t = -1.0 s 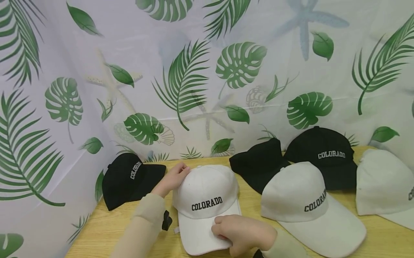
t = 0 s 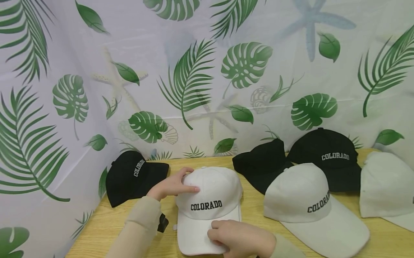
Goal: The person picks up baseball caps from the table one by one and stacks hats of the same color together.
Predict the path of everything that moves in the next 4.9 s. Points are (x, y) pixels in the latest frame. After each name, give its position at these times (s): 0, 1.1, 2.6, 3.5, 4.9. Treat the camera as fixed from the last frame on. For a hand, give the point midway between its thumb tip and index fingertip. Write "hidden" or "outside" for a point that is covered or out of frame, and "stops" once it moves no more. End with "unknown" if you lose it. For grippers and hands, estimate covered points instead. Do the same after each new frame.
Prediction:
left hand: (204, 175) (204, 172) (240, 171) (195, 172) (194, 175)
right hand: (223, 241) (222, 240) (228, 232) (227, 231) (224, 230)

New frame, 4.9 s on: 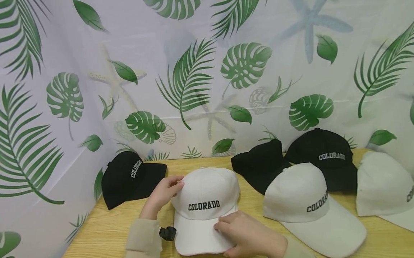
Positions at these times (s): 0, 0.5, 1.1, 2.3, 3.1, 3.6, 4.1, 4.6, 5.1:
white Colorado baseball cap: (311, 207) (311, 207) (312, 209) (310, 224) (249, 204) (217, 200) (212, 201) (209, 205) (207, 208)
left hand: (193, 176) (193, 177) (193, 177) (193, 177) (192, 176) (188, 172) (190, 177) (186, 181) (184, 184)
right hand: (225, 231) (238, 215) (284, 164) (300, 172) (271, 158) (235, 151) (226, 152) (230, 160) (242, 180)

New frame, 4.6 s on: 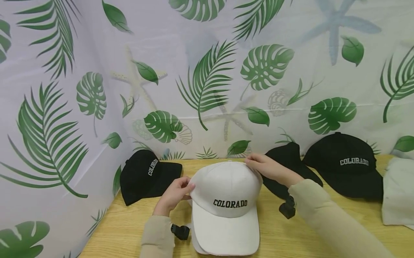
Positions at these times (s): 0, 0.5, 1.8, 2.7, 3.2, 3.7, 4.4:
left hand: (203, 181) (200, 184) (198, 187) (200, 182) (216, 176) (220, 184) unknown
right hand: (248, 161) (259, 183) (231, 226) (236, 236) (232, 190) (228, 188) (229, 189)

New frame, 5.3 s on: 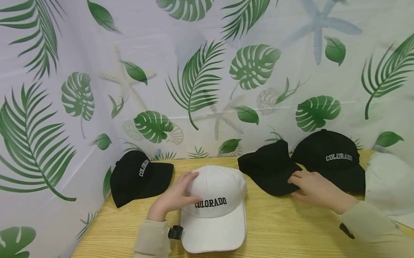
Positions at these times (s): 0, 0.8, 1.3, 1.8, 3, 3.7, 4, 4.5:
white Colorado baseball cap: (392, 186) (392, 186) hidden hidden (292, 213) (259, 219) (258, 218) (244, 202)
left hand: (207, 181) (202, 180) (201, 179) (202, 179) (206, 171) (239, 192) (239, 192) (219, 177)
right hand: (290, 185) (352, 184) unknown

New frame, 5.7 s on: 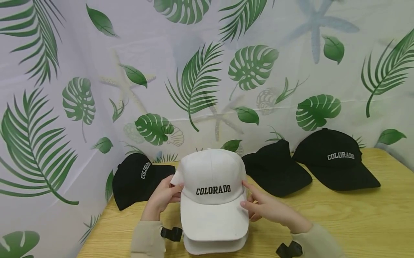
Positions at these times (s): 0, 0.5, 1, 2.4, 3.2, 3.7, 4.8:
white Colorado baseball cap: (213, 193) (213, 203) (212, 209) (213, 208) (212, 206) stops
left hand: (193, 177) (194, 187) (190, 191) (202, 167) (202, 169) (209, 188) (208, 188)
right hand: (245, 185) (244, 195) (243, 205) (230, 232) (232, 229) (230, 188) (226, 185)

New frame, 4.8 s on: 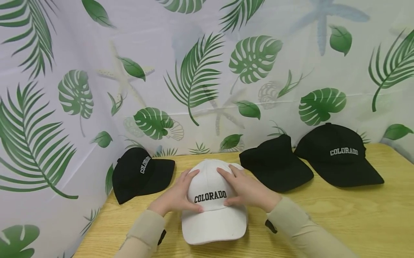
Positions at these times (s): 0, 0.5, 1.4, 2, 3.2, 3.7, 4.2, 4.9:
white Colorado baseball cap: (213, 200) (203, 201) (203, 198) (203, 197) (201, 193) stops
plain black baseball cap: (276, 162) (276, 162) (276, 162) (275, 165) (280, 196) (286, 205) stops
left hand: (208, 184) (200, 185) (197, 182) (215, 219) (238, 224) (278, 241) (284, 239) (286, 243)
right hand: (225, 181) (218, 183) (288, 180) (288, 178) (289, 217) (292, 202) (298, 164) (291, 158)

